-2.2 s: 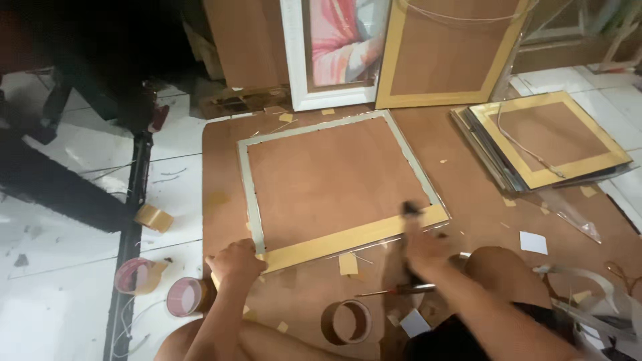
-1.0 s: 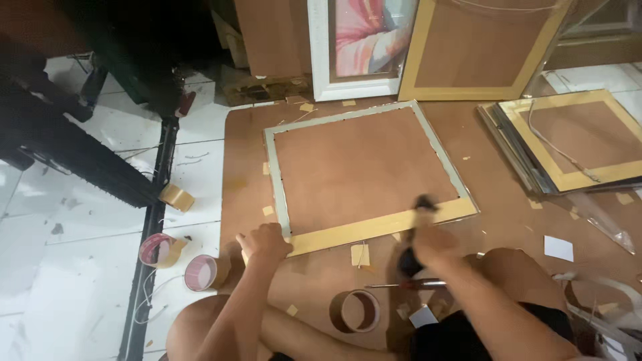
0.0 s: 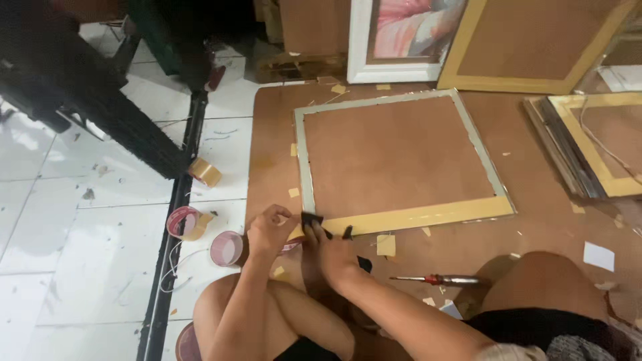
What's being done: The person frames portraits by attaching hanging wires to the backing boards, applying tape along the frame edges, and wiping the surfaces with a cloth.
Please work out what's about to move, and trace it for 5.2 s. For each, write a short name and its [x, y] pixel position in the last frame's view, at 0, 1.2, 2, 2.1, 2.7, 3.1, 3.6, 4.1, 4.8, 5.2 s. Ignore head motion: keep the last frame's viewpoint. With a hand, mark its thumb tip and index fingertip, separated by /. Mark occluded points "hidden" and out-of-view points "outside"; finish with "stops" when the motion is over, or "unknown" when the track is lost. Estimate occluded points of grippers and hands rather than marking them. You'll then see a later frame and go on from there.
black cloth: [326, 231] [450, 238] stops
roll of tan tape: [292, 239] [296, 243] [285, 245] [286, 245] [287, 239] [284, 240] [282, 240] [284, 242] [278, 248] [275, 251]
small razor blade: hidden hidden hidden [355, 233] [314, 223] [309, 222] [308, 222] [319, 258] [325, 263] [325, 263]
left hand: [296, 216]/[289, 215] [302, 218]/[293, 215] [298, 221]/[293, 214] [303, 219]/[296, 214] [305, 216]/[304, 212] [302, 217]/[303, 210] [302, 218]/[302, 209] [302, 225]/[301, 208] [289, 255]/[273, 234] [327, 207]/[308, 197]
right hand: [313, 245]/[309, 217] [421, 290]/[425, 298] [376, 256]/[371, 248] [358, 243]/[352, 234] [308, 225]/[317, 229] [303, 226]/[311, 230] [301, 227]/[308, 231] [313, 264]/[329, 259] [422, 240]/[425, 252] [487, 179]/[491, 183]

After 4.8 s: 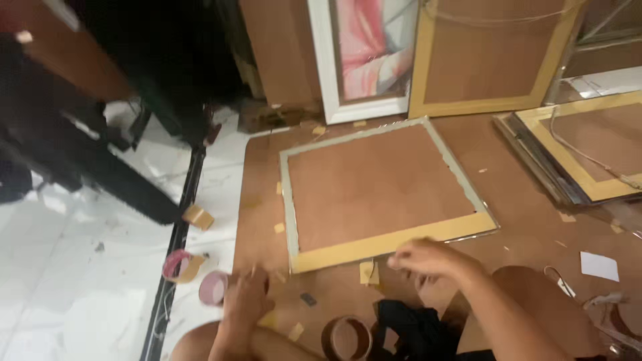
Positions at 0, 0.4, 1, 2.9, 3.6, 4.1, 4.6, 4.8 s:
silver-edged picture frame with brown backing: [379, 191] [378, 194] [373, 197] [399, 76] [384, 183] [390, 192] stops
roll of tan tape: [255, 284] [251, 287] [251, 287] [251, 287] [251, 287] [251, 287] [274, 270] [328, 273]
left hand: [274, 293]/[258, 273] [304, 241]/[289, 234] [288, 225]/[292, 227] [279, 232]/[264, 231] [300, 224]/[297, 238] [298, 233]/[279, 227] [275, 291]/[279, 271] [328, 286]/[332, 260]
right hand: [393, 264]/[400, 277] [460, 198]/[466, 202] [476, 184]/[475, 200] [472, 63]/[483, 58] [403, 232]/[412, 226] [406, 230]/[407, 234] [418, 226]/[422, 229] [371, 244]/[377, 223]

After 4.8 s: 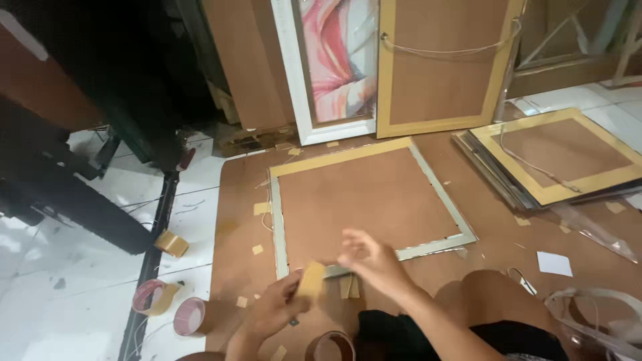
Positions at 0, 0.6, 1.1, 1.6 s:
roll of tan tape: [307, 285] [316, 283] [256, 280] [268, 287]
left hand: [308, 299]/[311, 274] [318, 293]/[324, 273] [270, 265]/[257, 265] [283, 267]/[268, 266]
right hand: [348, 254]/[352, 234] [339, 266]/[338, 251] [445, 208]/[453, 203] [477, 228]/[476, 223]

